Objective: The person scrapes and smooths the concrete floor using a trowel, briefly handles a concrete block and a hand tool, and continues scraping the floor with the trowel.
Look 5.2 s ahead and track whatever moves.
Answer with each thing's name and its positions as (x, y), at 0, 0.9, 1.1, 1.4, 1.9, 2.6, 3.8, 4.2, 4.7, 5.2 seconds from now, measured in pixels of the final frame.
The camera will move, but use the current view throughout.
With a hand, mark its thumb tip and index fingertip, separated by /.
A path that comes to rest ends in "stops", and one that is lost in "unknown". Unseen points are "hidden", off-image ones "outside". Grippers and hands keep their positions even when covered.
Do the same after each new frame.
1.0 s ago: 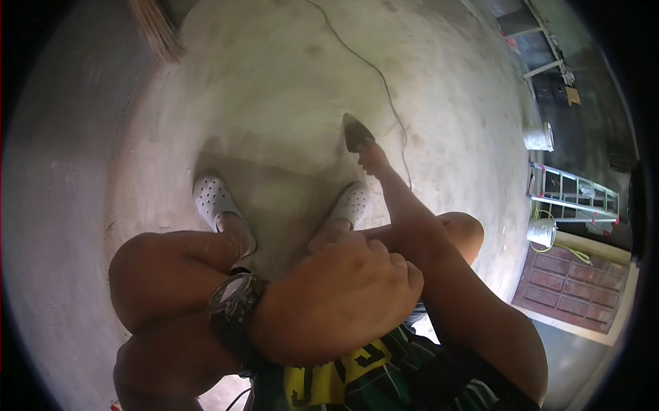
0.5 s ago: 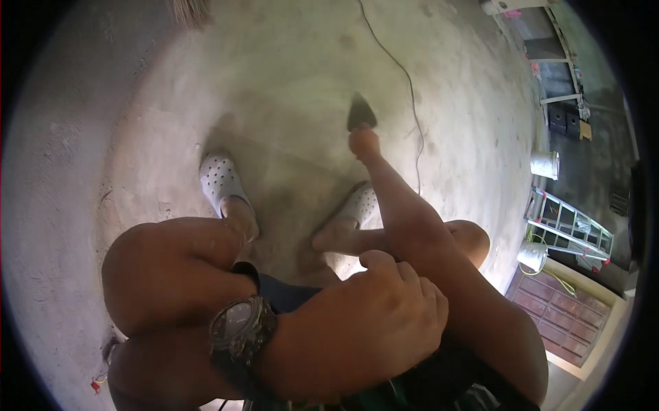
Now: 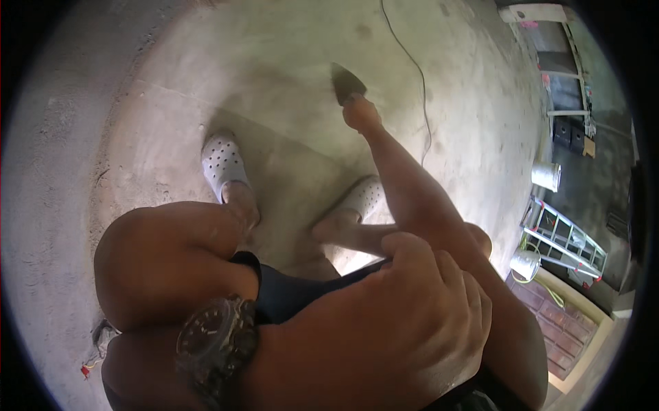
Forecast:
pointed metal trowel: (347, 86) (334, 89) (296, 103) (316, 96) (293, 117) (354, 74) (346, 75) (329, 78) (335, 74) (290, 82)
left hand: (423, 302)/(430, 293) (415, 320)/(402, 321) (414, 324)/(398, 322) (421, 311)/(411, 306) (420, 325)/(410, 312) (410, 306)/(397, 298) (418, 281)/(404, 255) (425, 295)/(409, 276) (425, 300)/(407, 281) (400, 293)/(386, 272)
right hand: (338, 105)/(343, 102) (326, 114)/(330, 109) (315, 122)/(318, 116) (326, 125)/(327, 118) (316, 133)/(316, 122) (344, 96)/(346, 99) (337, 102)/(346, 95) (330, 97)/(334, 97) (322, 105)/(324, 101) (303, 99)/(309, 98)

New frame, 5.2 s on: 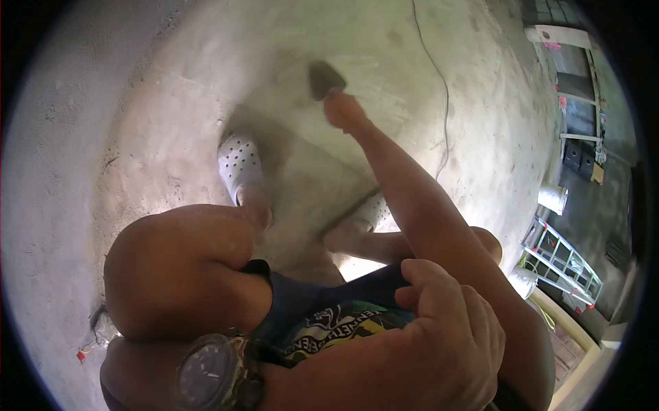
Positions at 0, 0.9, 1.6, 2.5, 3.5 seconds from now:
pointed metal trowel: (325, 80) (323, 108) (525, 208) (381, 204) (412, 226)
left hand: (433, 335)/(430, 321) (422, 320)/(436, 303) (516, 225)/(547, 150) (182, 29)/(175, 28) (205, 66)/(199, 56)
right hand: (337, 101)/(343, 100) (327, 134)/(329, 130) (521, 229)/(508, 228) (379, 228)/(376, 219) (408, 240)/(404, 244)

